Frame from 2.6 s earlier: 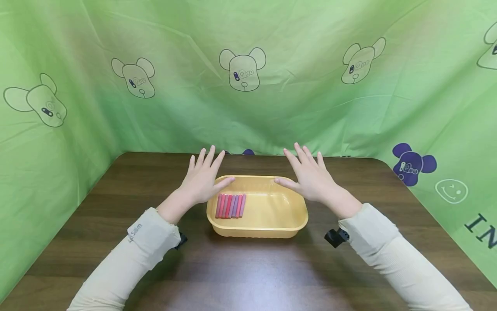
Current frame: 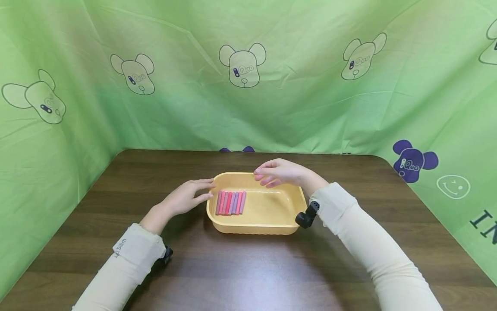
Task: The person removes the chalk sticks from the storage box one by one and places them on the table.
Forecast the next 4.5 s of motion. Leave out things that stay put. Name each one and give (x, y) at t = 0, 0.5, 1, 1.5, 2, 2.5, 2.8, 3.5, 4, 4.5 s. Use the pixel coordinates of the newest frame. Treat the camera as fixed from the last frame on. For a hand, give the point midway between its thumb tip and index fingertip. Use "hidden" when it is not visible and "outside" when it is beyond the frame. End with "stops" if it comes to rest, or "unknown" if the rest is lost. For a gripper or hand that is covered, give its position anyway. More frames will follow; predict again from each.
right hand: (269, 173) (267, 175) (263, 182) (260, 191) (259, 199) stops

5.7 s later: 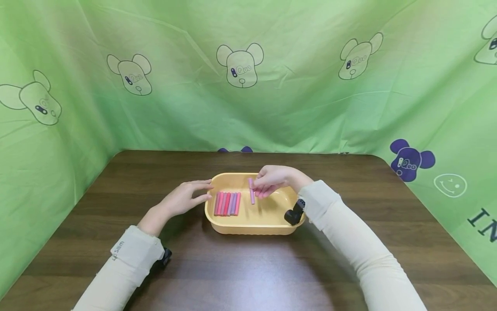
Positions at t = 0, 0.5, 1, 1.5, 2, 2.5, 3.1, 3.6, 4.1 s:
light purple-pink chalk stick: (252, 191) (261, 191) (270, 189) (278, 189) (289, 188) (301, 188) (313, 190) (316, 195) (315, 202)
right hand: (266, 190) (276, 189) (284, 188) (293, 188) (303, 188) (315, 188) (327, 190) (330, 196) (329, 202)

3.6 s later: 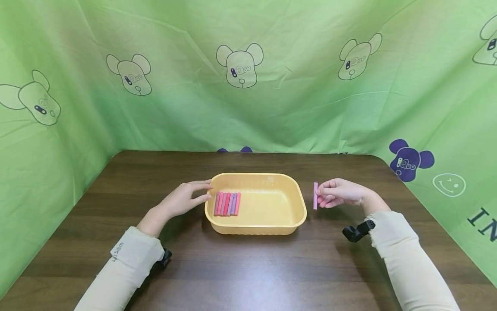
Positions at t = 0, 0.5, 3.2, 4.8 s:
right hand: (330, 196) (329, 202) (327, 203) (295, 181)

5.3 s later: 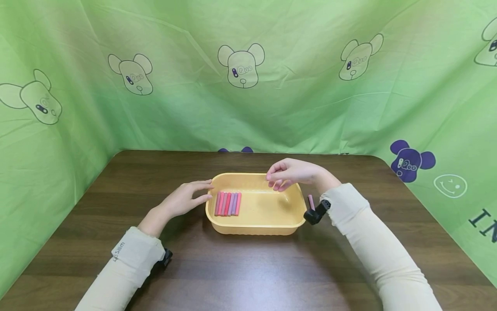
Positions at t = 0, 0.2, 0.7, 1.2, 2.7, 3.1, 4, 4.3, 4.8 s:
bright pink chalk stick: (238, 204) (238, 204) (238, 204) (238, 204) (238, 204) (239, 204) (242, 200) (246, 193) (250, 191)
right hand: (281, 181) (276, 181) (266, 184) (259, 191) (252, 201) (252, 200) (257, 197) (259, 192) (263, 189)

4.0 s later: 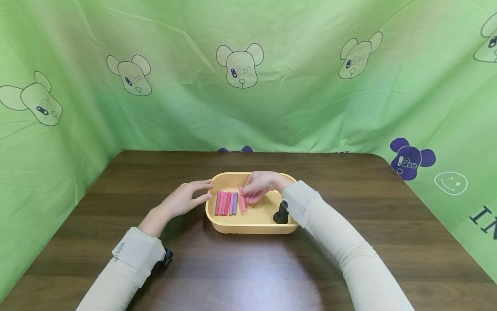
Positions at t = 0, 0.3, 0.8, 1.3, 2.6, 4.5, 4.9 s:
bright pink chalk stick: (242, 200) (245, 193) (249, 191) (256, 190) (279, 187) (319, 190) (322, 194)
right hand: (257, 197) (259, 192) (263, 189) (270, 188) (293, 185) (334, 189) (337, 192)

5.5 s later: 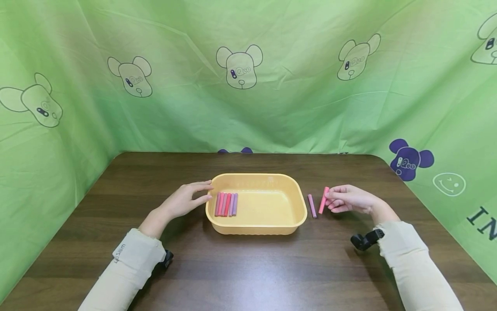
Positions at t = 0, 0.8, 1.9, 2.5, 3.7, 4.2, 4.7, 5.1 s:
right hand: (339, 197) (332, 201) (331, 201) (318, 189) (279, 179) (266, 181) (256, 188) (252, 195)

